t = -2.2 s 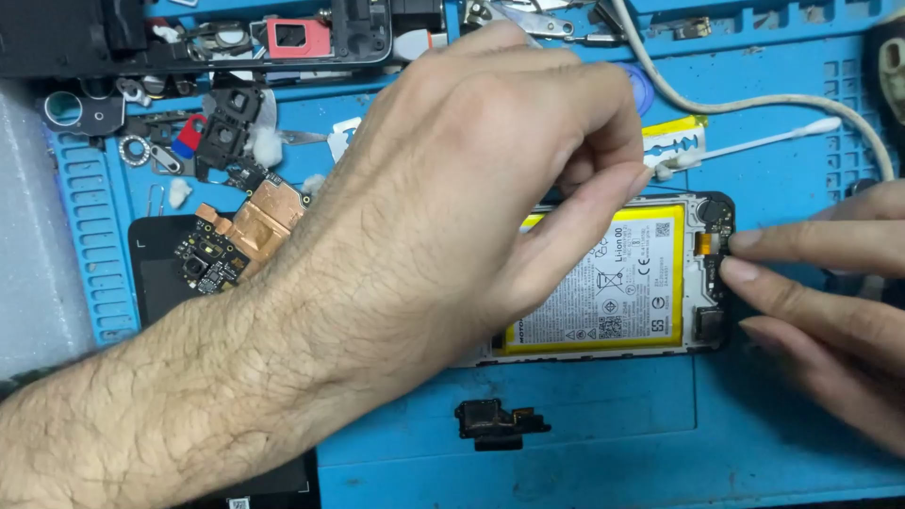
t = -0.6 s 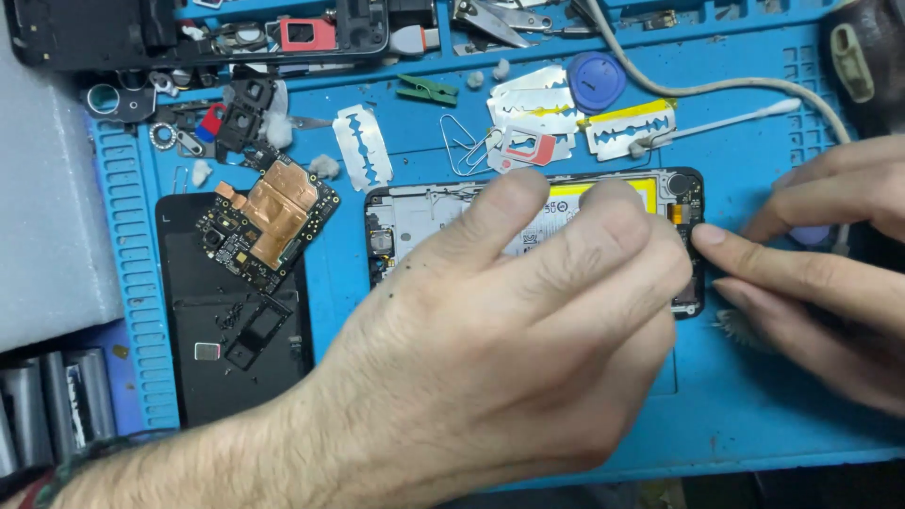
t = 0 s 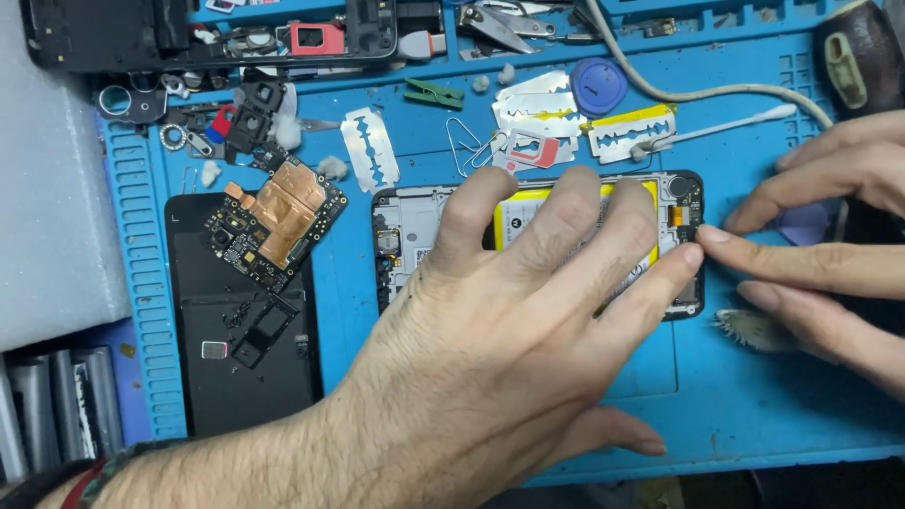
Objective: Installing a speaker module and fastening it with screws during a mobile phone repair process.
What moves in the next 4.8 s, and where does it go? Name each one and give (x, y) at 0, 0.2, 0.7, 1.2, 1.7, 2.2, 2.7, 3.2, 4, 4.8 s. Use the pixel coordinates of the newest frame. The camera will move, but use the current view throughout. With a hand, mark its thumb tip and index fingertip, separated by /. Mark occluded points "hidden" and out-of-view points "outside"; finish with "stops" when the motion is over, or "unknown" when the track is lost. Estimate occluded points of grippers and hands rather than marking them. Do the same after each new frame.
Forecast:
left hand: (630, 447)/(668, 239) (624, 429)/(657, 243) (621, 455)/(687, 252) (610, 443)/(686, 250) (608, 439)/(665, 244) (621, 434)/(670, 245) (603, 328)/(654, 248) (596, 338)/(643, 250) (601, 345)/(642, 235) (606, 360)/(648, 232)
right hand: (770, 289)/(694, 225) (770, 271)/(701, 220) (689, 144)/(688, 89) (703, 171)/(687, 117) (715, 218)/(699, 161) (707, 227)/(694, 170) (763, 248)/(716, 189) (751, 248)/(713, 194) (744, 237)/(709, 192) (774, 267)/(714, 203)

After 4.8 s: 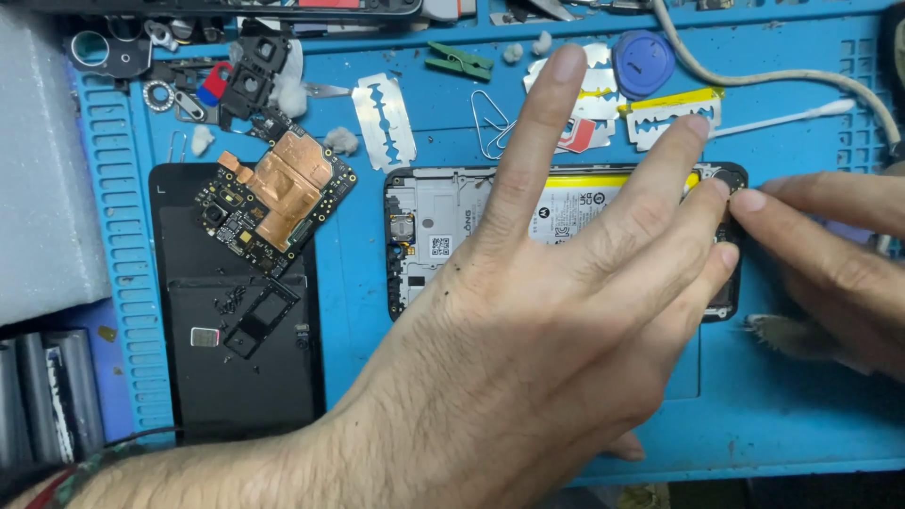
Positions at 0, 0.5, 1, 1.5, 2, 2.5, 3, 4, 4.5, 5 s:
left hand: (628, 369)/(694, 240) (624, 381)/(691, 242) (625, 390)/(693, 241) (623, 403)/(694, 243) (624, 411)/(693, 241) (619, 421)/(685, 240) (602, 437)/(696, 243) (615, 441)/(724, 254) (650, 467)/(721, 258) (655, 455)/(709, 258)
right hand: (800, 275)/(746, 206) (808, 250)/(746, 216) (776, 256)/(731, 206) (807, 244)/(730, 187) (794, 241)/(761, 190) (790, 262)/(742, 195) (769, 176)/(830, 117) (699, 182)/(763, 213) (700, 180)/(758, 212) (701, 155)/(763, 182)

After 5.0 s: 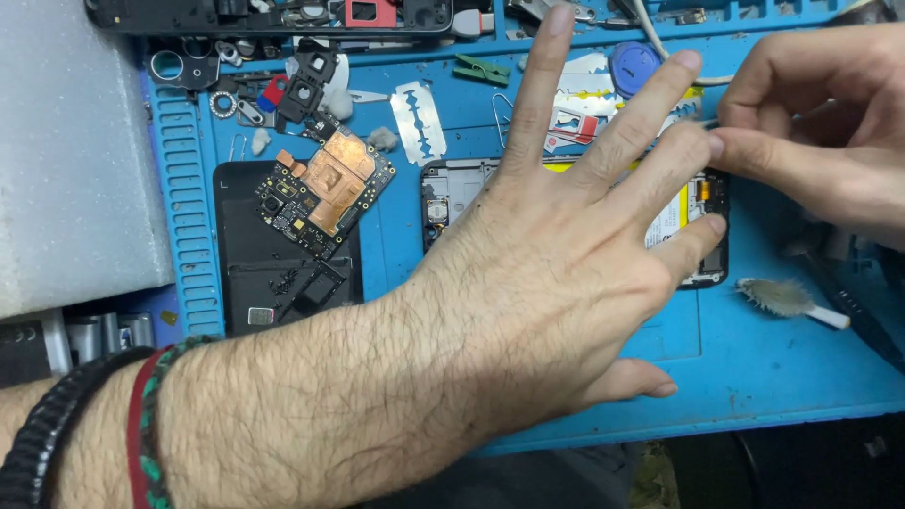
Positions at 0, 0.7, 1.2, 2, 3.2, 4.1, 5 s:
left hand: (664, 396)/(699, 214) (684, 391)/(707, 214) (678, 366)/(695, 231) (673, 358)/(696, 228) (653, 367)/(702, 218) stops
right hand: (686, 138)/(740, 157) (688, 141)/(733, 153) (698, 137)/(752, 151) (684, 159)/(731, 180) (677, 146)/(727, 179) (688, 124)/(692, 123) (694, 125)/(693, 119)

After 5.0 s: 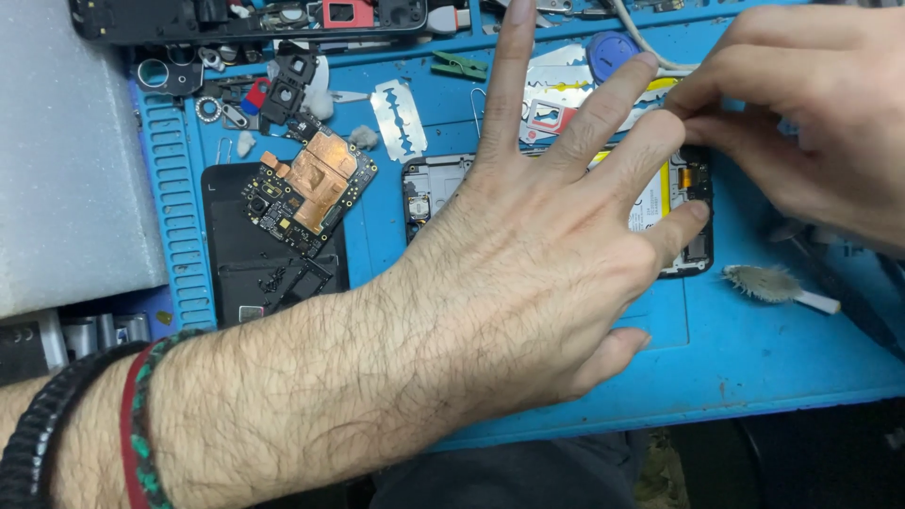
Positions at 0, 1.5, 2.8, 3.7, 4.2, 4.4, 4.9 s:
left hand: (640, 354)/(693, 207) (677, 389)/(687, 193) (677, 390)/(648, 214) (679, 395)/(652, 216) (669, 400)/(698, 211) (674, 395)/(701, 204) (667, 377)/(705, 209)
right hand: (677, 111)/(677, 104) (605, 125)/(604, 112) (572, 130)/(564, 124) (507, 124)/(505, 121) (733, 67)/(717, 35) (765, 113)/(761, 88) (793, 230)/(719, 182)

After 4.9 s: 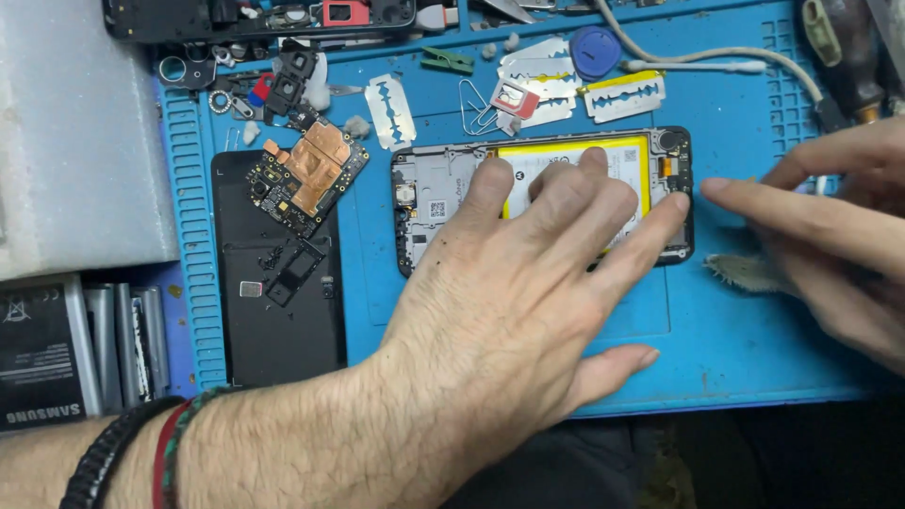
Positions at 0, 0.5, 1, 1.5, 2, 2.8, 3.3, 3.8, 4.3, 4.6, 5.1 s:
left hand: (646, 364)/(676, 193) (635, 356)/(672, 199) (660, 369)/(672, 223) (640, 362)/(698, 193) (537, 414)/(545, 299) outside/(350, 456) (334, 499)/(355, 474) (369, 382)/(339, 388) (413, 332)/(405, 323) (413, 325)/(424, 322) (410, 316)/(409, 331)
right hand: (784, 223)/(706, 173) (756, 174)/(671, 156) (757, 184)/(670, 162) (759, 177)/(669, 162) (751, 180)/(676, 153) (790, 170)/(741, 121) (624, 322)/(602, 284) (630, 339)/(574, 309) (592, 358)/(539, 307) (587, 349)/(534, 307) (591, 329)/(533, 300)

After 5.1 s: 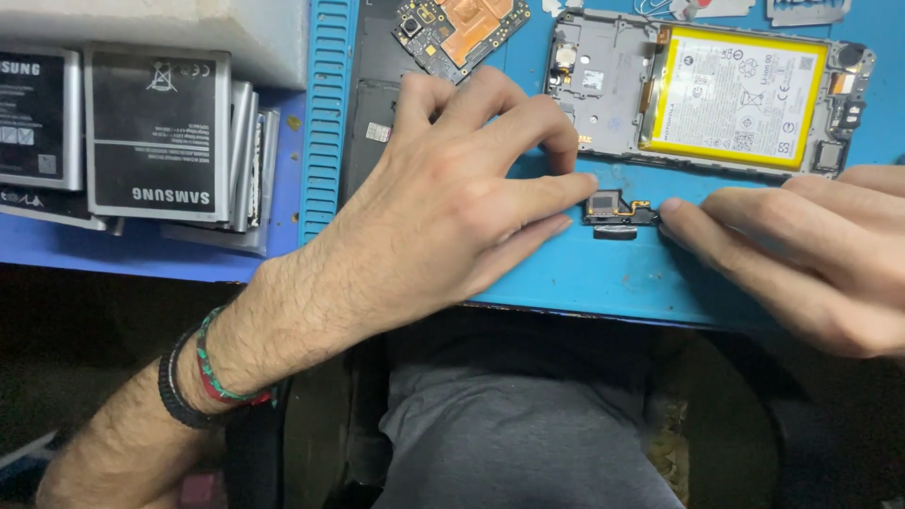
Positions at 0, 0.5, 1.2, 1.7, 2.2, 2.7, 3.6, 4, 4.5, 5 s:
black speaker module: (619, 213) (666, 221) (791, 180) (792, 183) (791, 169) (825, 161) (809, 144) (802, 137) (874, 99) outside
left hand: (562, 185)/(567, 194) (575, 204)/(552, 180) (750, 208)/(825, 99) (754, 230)/outside (789, 208)/outside (819, 169)/outside (839, 154)/outside (899, 90)/(872, 84) (895, 126)/(852, 128) outside
right hand: (734, 237)/(673, 202) (743, 267)/(711, 212) (855, 219)/(839, 199) (860, 221)/(835, 201) (864, 205)/(840, 192) (867, 194)/(842, 180) (870, 96)/(870, 86) (854, 112)/(858, 93) (881, 119)/(855, 100) outside

